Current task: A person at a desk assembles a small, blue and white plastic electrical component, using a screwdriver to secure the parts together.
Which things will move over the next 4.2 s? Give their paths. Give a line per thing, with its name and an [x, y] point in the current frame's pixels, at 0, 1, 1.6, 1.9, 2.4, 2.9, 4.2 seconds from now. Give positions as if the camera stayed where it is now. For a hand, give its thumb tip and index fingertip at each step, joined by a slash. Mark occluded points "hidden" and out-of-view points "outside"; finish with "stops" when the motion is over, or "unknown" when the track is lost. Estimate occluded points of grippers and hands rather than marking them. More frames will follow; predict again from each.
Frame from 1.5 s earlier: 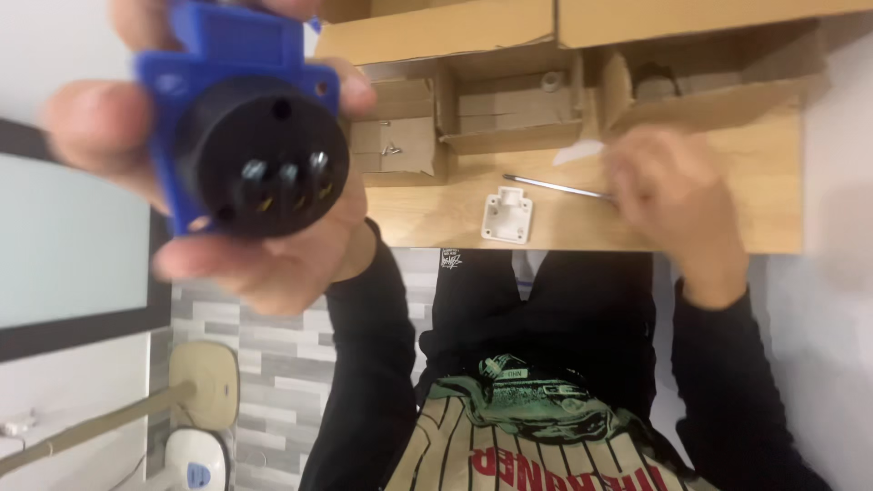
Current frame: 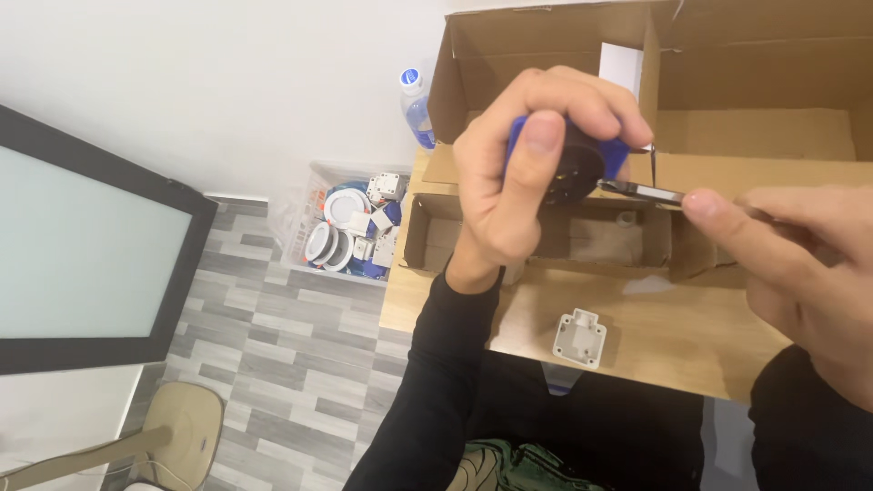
blue socket with hinged lid and black back: [570, 158] [635, 160] [636, 148] [644, 169] [618, 171] [623, 172] [589, 179]
orange-handled screwdriver: [737, 210] [808, 187] [799, 189] [793, 211] [805, 225] [771, 230] [732, 238]
left hand: [548, 117]/[607, 131] [615, 106]/[665, 131] [613, 98]/[655, 116] [647, 120]/[674, 155] [605, 130]/[642, 141] [609, 127]/[654, 148] [550, 139]/[609, 146]
right hand: [727, 215]/[745, 261] [812, 186]/[737, 174] [798, 174]/[719, 173] [795, 191]/[712, 197] [782, 204]/[712, 191] [753, 211]/[686, 210] [739, 239]/[658, 222]

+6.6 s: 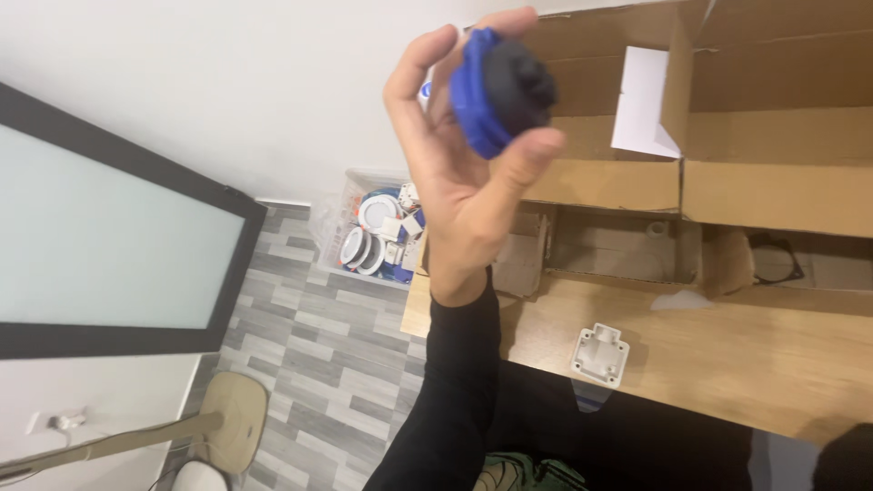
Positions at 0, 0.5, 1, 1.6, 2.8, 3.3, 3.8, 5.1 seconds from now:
blue socket with hinged lid and black back: [499, 93] [546, 133] [606, 151] [743, 188] [749, 226] [743, 250] [732, 238] [761, 194]
orange-handled screwdriver: hidden hidden outside [858, 274] outside outside [865, 311] outside
left hand: [553, 136]/[452, 37] [614, 183]/[524, 58] [671, 198]/[629, 63] [763, 241]/[810, 67] [706, 163]/[856, 134] [712, 194]/[850, 133] [727, 217]/[839, 121] [748, 237]/[786, 132]

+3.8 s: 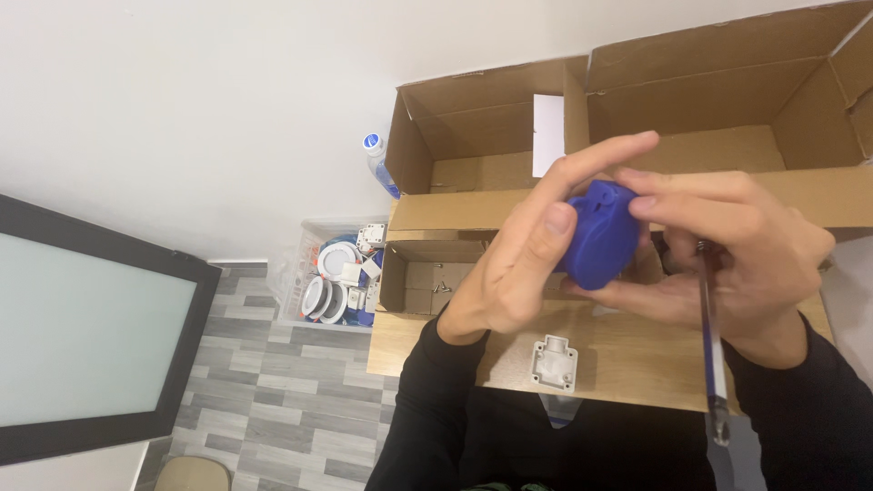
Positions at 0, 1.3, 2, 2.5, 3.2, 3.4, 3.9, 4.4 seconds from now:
blue socket with hinged lid and black back: [600, 235] [615, 199] [571, 203] [501, 229] [389, 210] [396, 162] [437, 174] [489, 160]
orange-handled screwdriver: [707, 280] [733, 252] [714, 244] [693, 253] [638, 286] [607, 324] [588, 341] [595, 333]
white plastic socket housing: [554, 363] [554, 363] [554, 363] [554, 363] [554, 363] [554, 363] [543, 372] [544, 332]
left hand: [570, 214]/[646, 140] [603, 231]/[613, 150] [607, 220]/[582, 169] [501, 247]/[546, 184] [363, 223]/[386, 173] [391, 166]/[394, 115] [438, 195]/[441, 155] [479, 193]/[464, 147]
right hand: [581, 279]/[639, 205] [654, 199]/[663, 161] [624, 222]/[634, 156] [604, 231]/[604, 188] [569, 282]/[577, 239] [576, 345]/[548, 302] [555, 396]/[536, 344] [565, 365]/[529, 317]

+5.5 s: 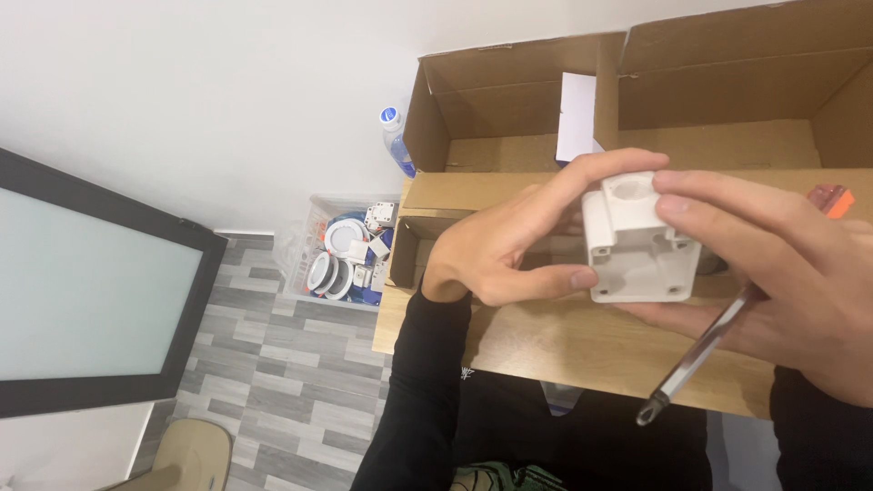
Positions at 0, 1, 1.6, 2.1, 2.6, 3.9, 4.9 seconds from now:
orange-handled screwdriver: [747, 297] [749, 293] [758, 293] [755, 292] [764, 290] [750, 277] [762, 274]
white plastic socket housing: [638, 239] [604, 215] [621, 223] [625, 223] [622, 217] [623, 223] [647, 207]
left hand: [601, 274]/[657, 160] [625, 276]/[597, 153] [616, 244]/[603, 181] [616, 252]/[598, 190] [609, 256]/[600, 148] [619, 262]/[625, 178] [648, 258]/[633, 143]
right hand: [620, 295]/[670, 203] [633, 279]/[690, 194] [634, 254]/[679, 197] [648, 244]/[692, 198] [643, 245]/[706, 191] [654, 258]/[683, 164] [657, 273]/[691, 163]

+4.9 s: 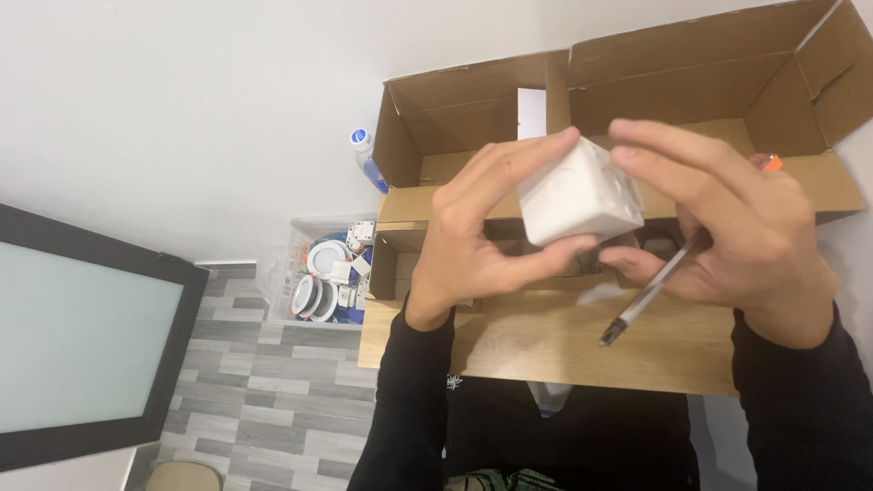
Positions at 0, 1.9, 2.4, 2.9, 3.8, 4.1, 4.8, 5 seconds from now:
orange-handled screwdriver: [689, 248] [709, 120] [623, 308] [674, 306] [684, 314] [699, 332] stops
white plastic socket housing: [580, 195] [534, 173] hidden hidden hidden hidden hidden hidden
assembled blue and white socket: hidden hidden hidden [361, 299] [309, 359] [483, 403] [538, 375] [539, 375]
left hand: [593, 243]/[565, 141] [450, 194]/[421, 164] [286, 281]/[275, 275] [377, 312]/[353, 290] [320, 366]/[298, 340] [487, 426]/[480, 385] [534, 377]/[538, 360] [547, 389]/[528, 357]
right hand: [603, 256]/[621, 156] [672, 114]/[665, 116] [594, 306]/[586, 304] [675, 320]/[658, 305] [647, 328]/[643, 328] [535, 425]/[536, 358] [542, 394]/[542, 346] [543, 396]/[543, 348]

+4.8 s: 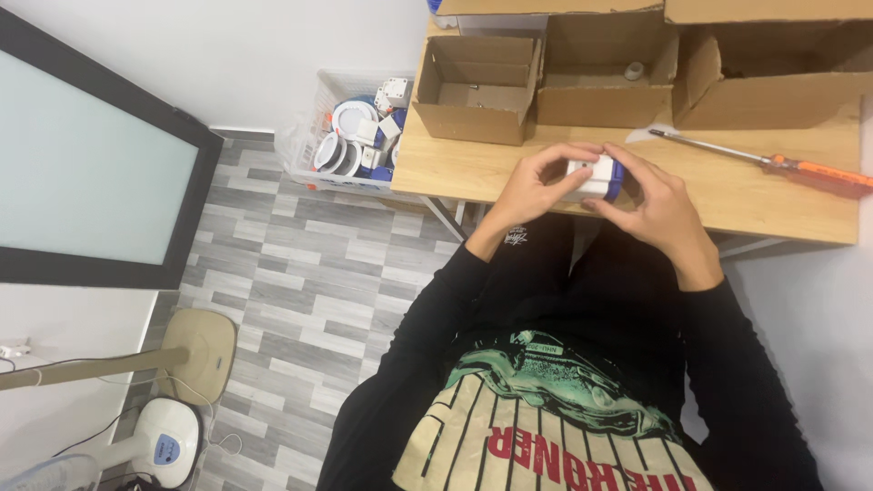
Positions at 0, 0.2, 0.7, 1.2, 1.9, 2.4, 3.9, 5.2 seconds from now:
orange-handled screwdriver: [764, 161] [764, 161] [764, 161] [764, 161] [764, 161] [764, 161] [760, 189] [720, 259]
small white plastic cap: hidden hidden hidden hidden hidden [581, 149] [594, 74] [594, 74]
left hand: [591, 176]/[599, 157] [602, 186]/[589, 155] [589, 181]/[575, 166] [588, 180]/[580, 153] [587, 170]/[591, 135] [596, 149]/[590, 128] [608, 192]/[615, 152] [604, 194]/[613, 156]
right hand: [590, 203]/[605, 146] [591, 203]/[606, 148] [590, 202]/[605, 148] [588, 199]/[602, 146] [587, 198]/[606, 145] [592, 196]/[608, 146] [784, 210]/[800, 198] [781, 263]/[764, 266]

